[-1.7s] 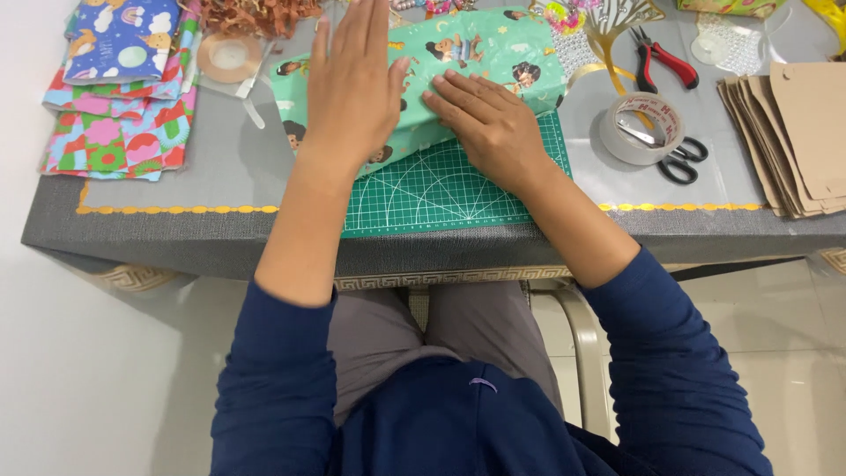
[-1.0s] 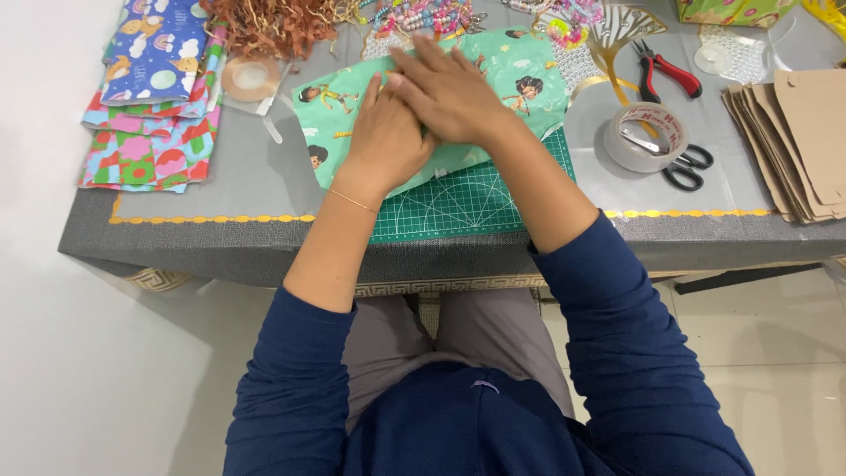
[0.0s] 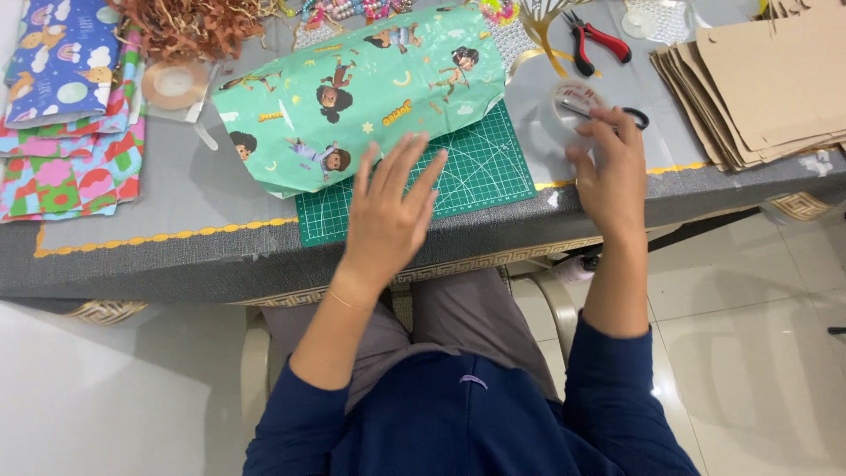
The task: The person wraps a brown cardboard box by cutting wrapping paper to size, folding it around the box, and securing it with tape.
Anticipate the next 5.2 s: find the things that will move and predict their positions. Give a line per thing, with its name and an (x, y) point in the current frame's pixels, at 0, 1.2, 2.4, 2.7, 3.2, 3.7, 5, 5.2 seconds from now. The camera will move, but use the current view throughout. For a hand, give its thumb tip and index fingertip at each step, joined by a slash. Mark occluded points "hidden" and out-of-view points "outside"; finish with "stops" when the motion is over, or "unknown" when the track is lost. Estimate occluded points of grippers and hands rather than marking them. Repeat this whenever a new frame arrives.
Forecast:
roll of clear tape: (574, 114) (529, 171) (547, 168) (548, 168) (552, 163) stops
black-handled scissors: (608, 115) (608, 115) (645, 144) (619, 130) (585, 159) (622, 140) (639, 104) (624, 124)
left hand: (430, 192)/(448, 155) (505, 170)/(496, 174) (548, 176)/(549, 119) (553, 140)/(548, 111) (540, 124)/(536, 124) (548, 166)/(555, 115) (547, 169)/(551, 98) (549, 170)/(553, 94)
right hand: (570, 151)/(576, 140) (523, 212)/(527, 205) (652, 173)/(652, 123) (586, 165)/(608, 112) (546, 178)/(568, 154) (620, 180)/(633, 123) (641, 144)/(663, 89) (631, 143)/(643, 122)

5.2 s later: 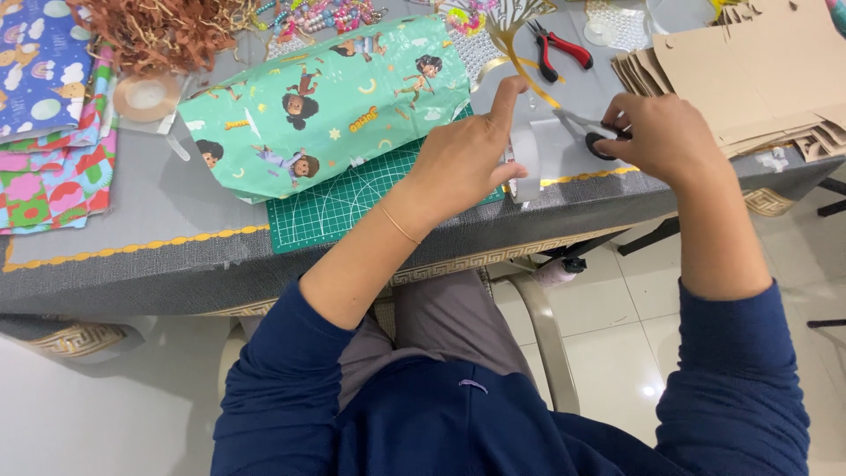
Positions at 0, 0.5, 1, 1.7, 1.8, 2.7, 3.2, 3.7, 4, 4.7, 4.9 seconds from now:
box in green cartoon wrapping paper: (330, 104) (330, 104) (330, 104) (330, 104) (330, 104) (344, 108) (347, 111) (351, 109) (350, 107) (343, 97) (349, 93)
roll of clear tape: (524, 167) (520, 155) (532, 141) stops
black-handled scissors: (595, 130) (577, 153) stops
left hand: (523, 175)/(521, 102) (502, 175)/(473, 96) (435, 227)/(428, 179) (407, 233)/(395, 187) (406, 231)/(393, 186) (350, 83)/(316, 32) (372, 142)/(358, 78) (364, 155)/(363, 80) (362, 163)/(352, 69) (150, 51)/(240, 74) (198, 92)/(213, 73)
right hand: (602, 148)/(613, 127) (498, 207)/(526, 110) (457, 170)/(449, 142) (404, 174)/(399, 166) (400, 177)/(399, 177) (404, 177)/(403, 178) (397, 179)/(396, 180) (384, 157)/(390, 162) (386, 154)/(385, 109) (369, 142)/(349, 113) (368, 141)/(346, 98)

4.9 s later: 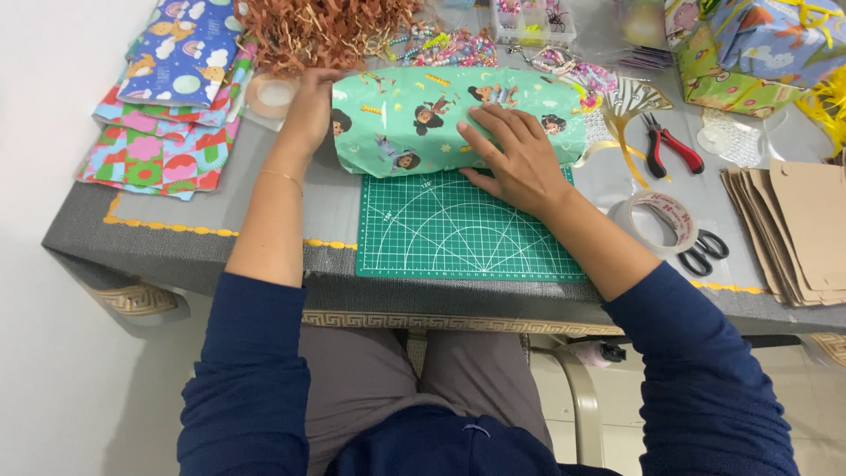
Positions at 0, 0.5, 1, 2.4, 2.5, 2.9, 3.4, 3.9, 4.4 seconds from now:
box in green cartoon wrapping paper: (456, 120) (453, 121) (448, 122) (522, 97) (529, 115) (525, 147) stops
left hand: (328, 86)/(344, 74) (369, 128)/(381, 99) (360, 81)/(389, 95) (498, 148)/(492, 49) (515, 165)/(516, 68) (510, 190)/(537, 109) (509, 187)/(546, 117) (509, 193)/(514, 162) (518, 179)/(517, 169)
right hand: (460, 167)/(461, 126) (455, 161)/(445, 130) (453, 165)/(444, 130) (586, 148)/(545, 124) (611, 174)/(574, 151) (590, 225)/(641, 195) (529, 196)/(523, 189) (533, 175)/(546, 156) (538, 179)/(558, 160)

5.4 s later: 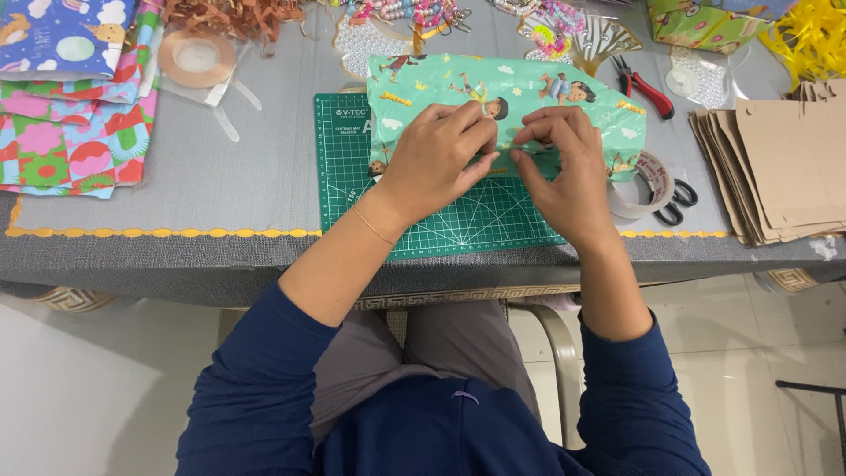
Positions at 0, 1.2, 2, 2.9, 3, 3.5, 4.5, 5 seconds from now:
box in green cartoon wrapping paper: (505, 114) (505, 116) (478, 117) (394, 176) (394, 176) (407, 173) (410, 150) (407, 153)
left hand: (492, 154)/(490, 145) (488, 154)/(491, 144) (438, 159)/(411, 103) (273, 215)/(276, 160) (322, 242)/(305, 187) (353, 233)/(368, 174) (422, 227)/(432, 201) (419, 261)/(434, 218)
right hand: (515, 151)/(519, 144) (523, 135)/(513, 140) (486, 167)/(528, 111) (481, 357)/(468, 324) (553, 247)/(536, 227) (508, 193)/(473, 172) (476, 206)/(473, 193) (475, 211)/(466, 203)

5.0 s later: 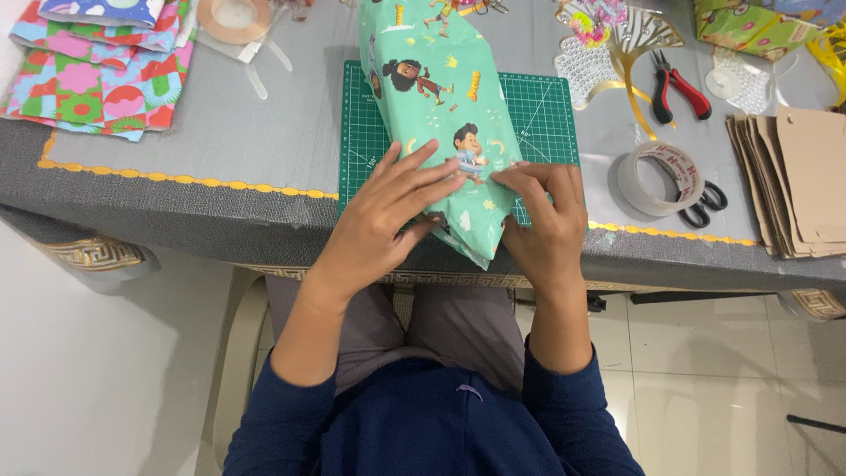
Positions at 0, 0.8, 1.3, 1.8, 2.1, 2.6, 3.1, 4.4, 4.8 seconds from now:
box in green cartoon wrapping paper: (443, 119) (458, 123) stops
left hand: (445, 227)/(465, 181) (445, 189)/(455, 191) (451, 183)/(465, 179) (460, 181)/(461, 176) (433, 192)/(428, 175) (443, 219)/(438, 215) (466, 244)/(451, 218) (493, 266)/(464, 211) (484, 242)/(470, 234)
right hand: (504, 184)/(497, 173) (501, 187)/(487, 186) (504, 183)/(482, 179) (441, 246)/(473, 222) (459, 240)/(475, 228) (484, 222)/(479, 207) (478, 228)/(488, 206) (474, 209)/(469, 197) (471, 189)/(464, 180)

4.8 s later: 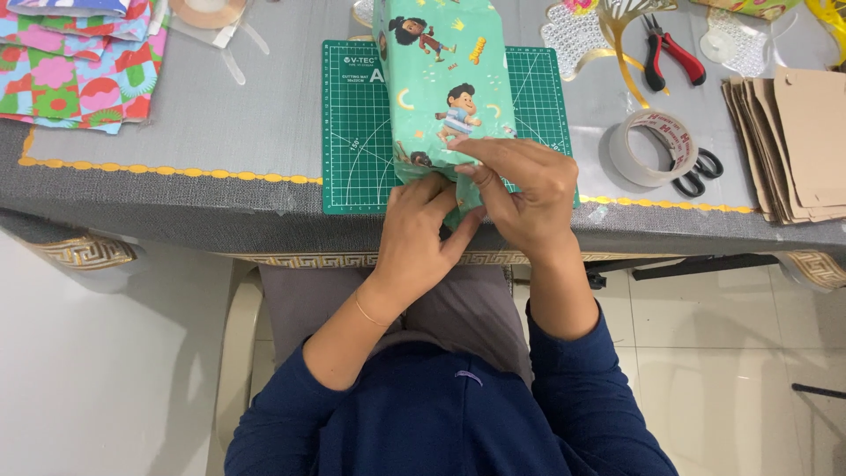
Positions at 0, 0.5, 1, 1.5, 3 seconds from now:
left hand: (479, 213)/(464, 206) (442, 191)/(419, 204) (453, 186)/(465, 155) (462, 183)/(483, 164) (423, 189)/(451, 179)
right hand: (461, 157)/(453, 147) (463, 165)/(450, 160) (480, 228)/(496, 200) (481, 209)/(475, 211) (477, 216)/(468, 222)

